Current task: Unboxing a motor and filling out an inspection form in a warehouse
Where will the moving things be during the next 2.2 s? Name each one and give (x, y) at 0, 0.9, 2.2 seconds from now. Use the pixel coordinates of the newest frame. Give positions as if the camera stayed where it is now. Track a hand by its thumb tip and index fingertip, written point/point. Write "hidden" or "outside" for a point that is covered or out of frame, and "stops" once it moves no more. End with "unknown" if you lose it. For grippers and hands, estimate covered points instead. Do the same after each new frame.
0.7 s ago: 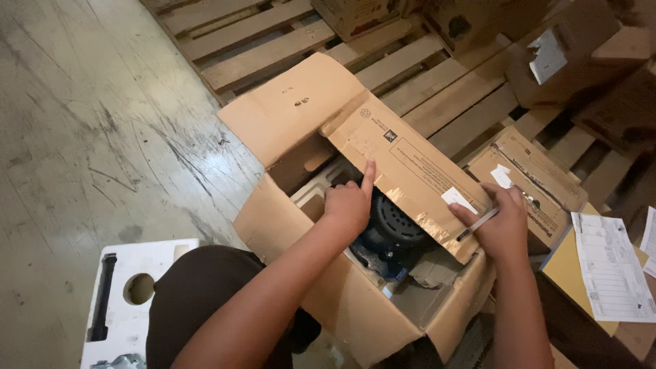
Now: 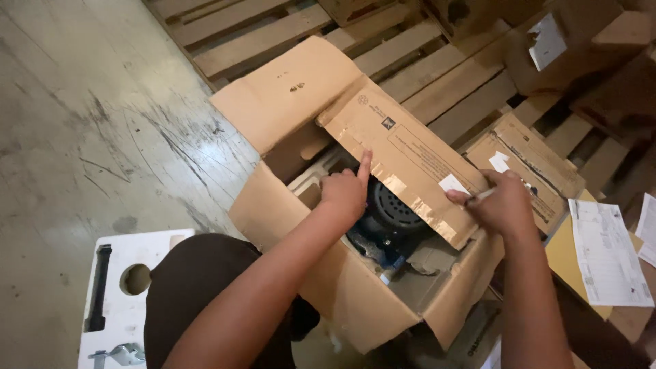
pen: (480, 196) (469, 208) (468, 208)
left hand: (365, 204)/(364, 152) (354, 190)/(358, 145) (350, 182)/(340, 135)

